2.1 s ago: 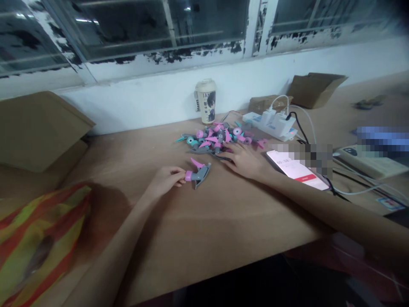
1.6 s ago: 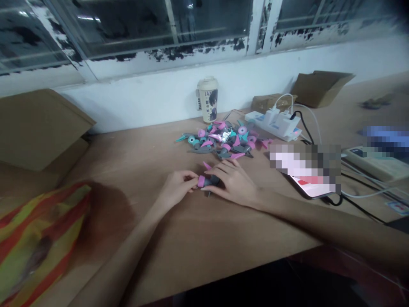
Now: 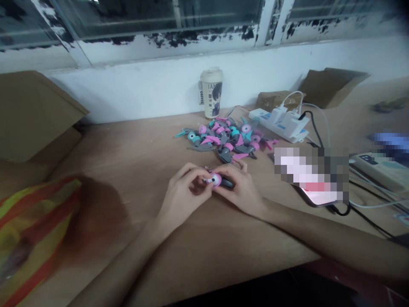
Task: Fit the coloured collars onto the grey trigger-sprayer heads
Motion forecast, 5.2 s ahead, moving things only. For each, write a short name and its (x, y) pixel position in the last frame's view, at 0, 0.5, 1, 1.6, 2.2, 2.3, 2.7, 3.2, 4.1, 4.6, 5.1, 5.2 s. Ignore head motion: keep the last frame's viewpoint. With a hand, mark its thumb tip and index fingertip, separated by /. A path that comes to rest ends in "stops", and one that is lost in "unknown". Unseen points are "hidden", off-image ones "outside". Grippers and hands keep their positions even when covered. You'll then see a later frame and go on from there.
grey sprayer head with pink collar: (219, 180) (220, 179) (221, 182) (211, 180) (194, 162) (195, 163) (190, 160) (175, 157) (152, 153) stops
grey sprayer head with teal collar: hidden hidden hidden hidden hidden hidden hidden hidden hidden (200, 147) (212, 177) (214, 179)
left hand: (209, 183)/(211, 181) (209, 184)/(211, 181) (212, 185)/(215, 184) (211, 185)/(208, 177) (191, 167)/(188, 166) (194, 168)/(192, 167) (188, 166)/(189, 161) unknown
right hand: (211, 185)/(213, 177) (214, 184)/(213, 176) (215, 185)/(215, 181) (212, 189)/(210, 176) (209, 185)/(212, 172) (209, 185)/(212, 172) (210, 184)/(212, 173) (211, 184)/(212, 176) (209, 191)/(209, 191) (216, 168)/(218, 170) (207, 181)/(206, 173) (208, 183)/(207, 174)

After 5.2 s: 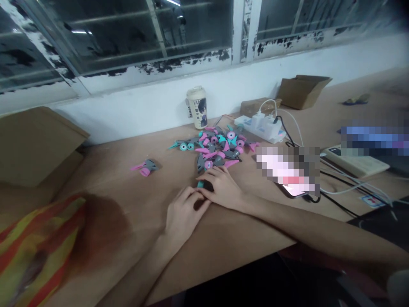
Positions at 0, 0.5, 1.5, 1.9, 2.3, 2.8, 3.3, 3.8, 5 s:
grey sprayer head with teal collar: (204, 184) (203, 190) (204, 196) (204, 195) (204, 196) (205, 194) (205, 193) stops
left hand: (206, 199)/(203, 203) (194, 189)/(196, 184) (202, 197)/(200, 193) (200, 197)/(199, 192) (198, 194)/(195, 190) (196, 197)/(197, 202) (196, 197)/(196, 200) (188, 188)/(189, 192) (196, 196)/(198, 193)
right hand: (198, 188)/(197, 181) (197, 202)/(196, 186) (196, 207)/(197, 196) (195, 206)/(197, 195) (198, 198)/(198, 195) (203, 195)/(199, 193) (204, 193)/(200, 191) (200, 199)/(199, 190) (200, 199)/(204, 186)

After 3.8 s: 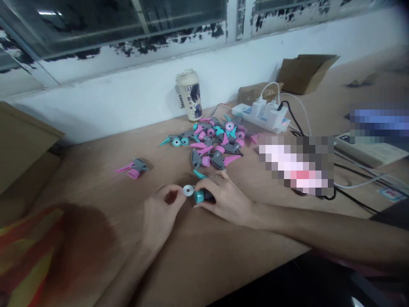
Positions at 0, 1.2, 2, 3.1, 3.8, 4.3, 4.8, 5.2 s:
grey sprayer head with teal collar: (203, 195) (202, 194) (202, 191) (136, 163) (141, 173) (155, 178) stops
grey sprayer head with pink collar: (219, 160) (219, 160) (219, 160) (216, 160) (217, 162) (217, 162) (217, 155) (212, 166)
left hand: (184, 192)/(184, 196) (193, 202)/(195, 198) (195, 197)/(196, 202) (141, 175)/(129, 166) (141, 177)/(131, 170) (189, 193)/(191, 195) (196, 176)/(194, 170) (202, 178)/(196, 165)
right hand: (198, 204)/(197, 194) (198, 206)/(202, 190) (197, 203)/(203, 189) (206, 170)/(210, 155) (208, 175)/(220, 154) (214, 166)/(218, 154) (223, 145)/(217, 150) (216, 157)/(208, 159)

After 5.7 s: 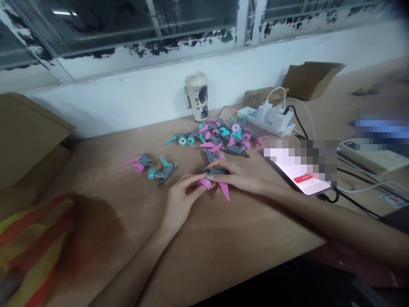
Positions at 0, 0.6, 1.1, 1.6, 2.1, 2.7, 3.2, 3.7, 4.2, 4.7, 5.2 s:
grey sprayer head with pink collar: (216, 179) (212, 176) (210, 181) (217, 183) (219, 179) (216, 183) (217, 185) (218, 188) (219, 185) (215, 182) (185, 173)
left hand: (205, 186)/(206, 175) (203, 185)/(203, 175) (202, 185)/(197, 175) (206, 185)/(209, 186) (198, 178)/(200, 185) (206, 186)/(201, 186) (203, 188)/(206, 186) (205, 189)/(206, 190) (207, 188)/(208, 189) (207, 185)/(202, 173) (183, 173)/(179, 167)
right hand: (210, 178)/(207, 171) (210, 177)/(205, 166) (208, 191)/(199, 174) (213, 183)/(212, 180) (206, 186)/(211, 176) (205, 195)/(209, 181) (209, 194)/(207, 182) (211, 191)/(208, 183) (211, 189)/(210, 182) (208, 188)/(210, 176) (206, 193)/(207, 162)

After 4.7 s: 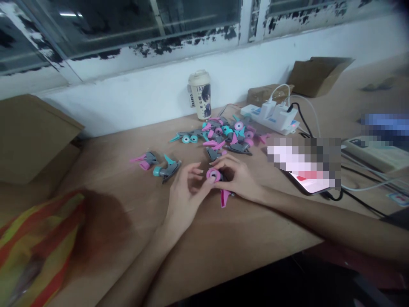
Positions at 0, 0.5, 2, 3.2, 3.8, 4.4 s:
grey sprayer head with pink collar: (218, 178) (188, 170) (159, 167) stops
grey sprayer head with teal collar: (195, 136) (195, 136) (202, 162) (209, 184) (215, 192) (216, 189)
grey sprayer head with teal collar: (185, 137) (185, 137) (187, 152) (198, 167) (198, 167) (209, 161)
left hand: (210, 181)/(205, 170) (187, 170)/(183, 164) (196, 165)/(200, 155) (206, 188)/(204, 176) (206, 191)/(213, 182) (203, 179)/(205, 161)
right hand: (211, 184)/(214, 173) (209, 189)/(210, 159) (215, 172)/(219, 160) (205, 195)/(206, 176) (210, 195)/(212, 181) (211, 192)/(210, 178)

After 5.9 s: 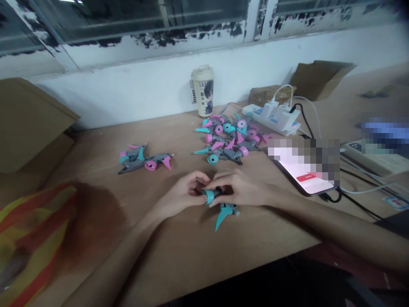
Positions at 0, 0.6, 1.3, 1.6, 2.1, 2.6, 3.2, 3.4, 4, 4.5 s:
grey sprayer head with teal collar: (219, 200) (220, 189) (218, 177) (217, 180) (216, 180) (217, 182) (217, 183) (217, 184) (219, 184) (219, 188)
left hand: (211, 199)/(210, 186) (209, 189)/(208, 184) (188, 166)/(190, 170) (206, 177)/(207, 184) (204, 180)/(204, 180) (205, 184)/(208, 182) (208, 185)/(208, 184) (208, 186)/(206, 186) (205, 186)/(211, 183) (207, 188)/(211, 185)
right hand: (212, 206)/(205, 196) (211, 194)/(211, 186) (211, 182)/(213, 170) (210, 187)/(211, 173) (209, 189)/(210, 174) (211, 189)/(209, 176) (212, 188)/(207, 176) (211, 188)/(207, 178) (212, 192)/(210, 177) (212, 194)/(211, 182)

